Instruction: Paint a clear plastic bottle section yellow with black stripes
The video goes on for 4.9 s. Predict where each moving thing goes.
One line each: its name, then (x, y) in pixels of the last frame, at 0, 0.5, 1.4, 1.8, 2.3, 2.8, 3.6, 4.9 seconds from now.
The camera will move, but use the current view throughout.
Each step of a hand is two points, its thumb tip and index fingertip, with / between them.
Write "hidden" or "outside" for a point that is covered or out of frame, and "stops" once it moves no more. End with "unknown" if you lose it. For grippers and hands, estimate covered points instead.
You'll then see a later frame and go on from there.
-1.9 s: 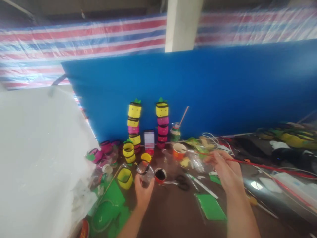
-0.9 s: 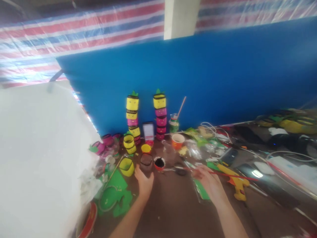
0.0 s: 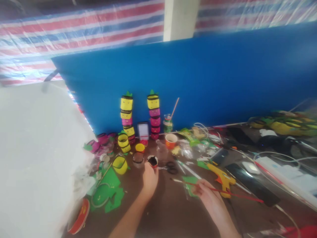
long red paintbrush: (215, 190) (203, 179) (202, 173) (204, 174) (196, 173) (201, 176) (179, 131) (175, 125)
left hand: (155, 166)/(152, 164) (158, 170)/(152, 159) (163, 172)/(156, 160) (162, 171)/(156, 160) (162, 171)/(156, 160) (161, 169)/(154, 160) (159, 168)/(151, 156) (158, 168)/(152, 156)
right hand: (199, 183)/(198, 185) (196, 176)/(195, 176) (188, 167)/(187, 170) (190, 167)/(189, 168) (186, 167)/(184, 172) (192, 168)/(192, 174) (177, 126)/(178, 133) (172, 126)/(174, 131)

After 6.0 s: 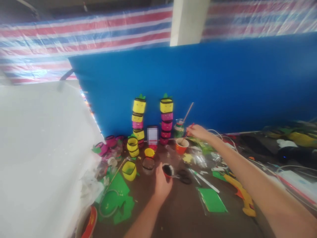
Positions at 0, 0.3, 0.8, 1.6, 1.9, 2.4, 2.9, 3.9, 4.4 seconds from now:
long red paintbrush: (190, 131) (189, 132) (190, 132) (190, 133) (190, 131) (191, 131) (192, 132) (194, 131) (198, 135)

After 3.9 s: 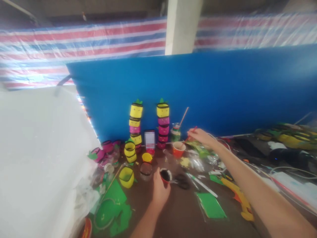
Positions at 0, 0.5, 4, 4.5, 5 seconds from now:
long red paintbrush: (190, 134) (194, 138) hidden (184, 190) (190, 193)
crumpled white tissue: (88, 199) (88, 199) (104, 182) (143, 186) (154, 191)
left hand: (167, 183)/(160, 168) (167, 183)/(160, 167) (101, 187)/(101, 183) (137, 184)/(141, 181) (155, 189)/(150, 181)
right hand: (186, 132)/(188, 138) (193, 138)/(193, 141) unknown

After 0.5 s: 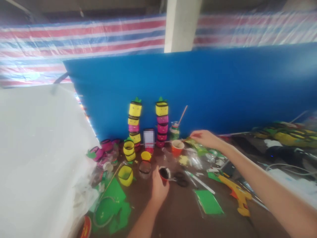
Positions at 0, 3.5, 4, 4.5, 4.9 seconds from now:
long red paintbrush: (193, 137) hidden (182, 188) (188, 190) (183, 190)
crumpled white tissue: (88, 197) (103, 179) (141, 183) (153, 188) (154, 191)
left hand: (166, 181)/(159, 166) (99, 186)/(100, 182) (136, 182)/(140, 179) (154, 187)/(149, 179) (148, 186)/(149, 180)

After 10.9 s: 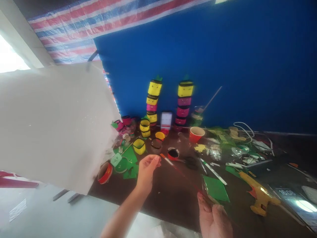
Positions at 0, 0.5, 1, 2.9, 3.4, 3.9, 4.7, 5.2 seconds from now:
clear plastic bottle section with black rim: (157, 145) (157, 145) (157, 145) (156, 147) (158, 147) (157, 156) (155, 149) (154, 148)
long red paintbrush: (188, 180) (186, 181) (183, 181) (202, 183) (201, 183) (199, 184) (213, 173) (191, 143)
left hand: (158, 156)/(160, 159) (158, 155)/(159, 158) (156, 152)/(157, 155) (163, 156)/(150, 144) (162, 154)/(155, 146) (161, 166)/(157, 156) (154, 150)/(156, 148) (154, 149)/(156, 147)
right hand: (213, 202)/(205, 196) (208, 199)/(199, 192) (202, 195)/(193, 190) (236, 214)/(231, 215) unknown

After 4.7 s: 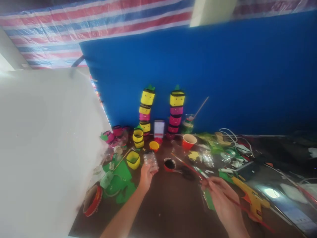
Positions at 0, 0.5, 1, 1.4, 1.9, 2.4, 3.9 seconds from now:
long red paintbrush: (215, 188) (189, 155) (191, 147) (194, 144) (187, 140) (178, 142) (166, 144)
right hand: (208, 181)/(207, 180) (174, 153)/(175, 153) (177, 144)/(179, 145) (180, 139)/(182, 141) (171, 139)/(173, 142) (167, 143)/(167, 145) (161, 146)/(161, 148)

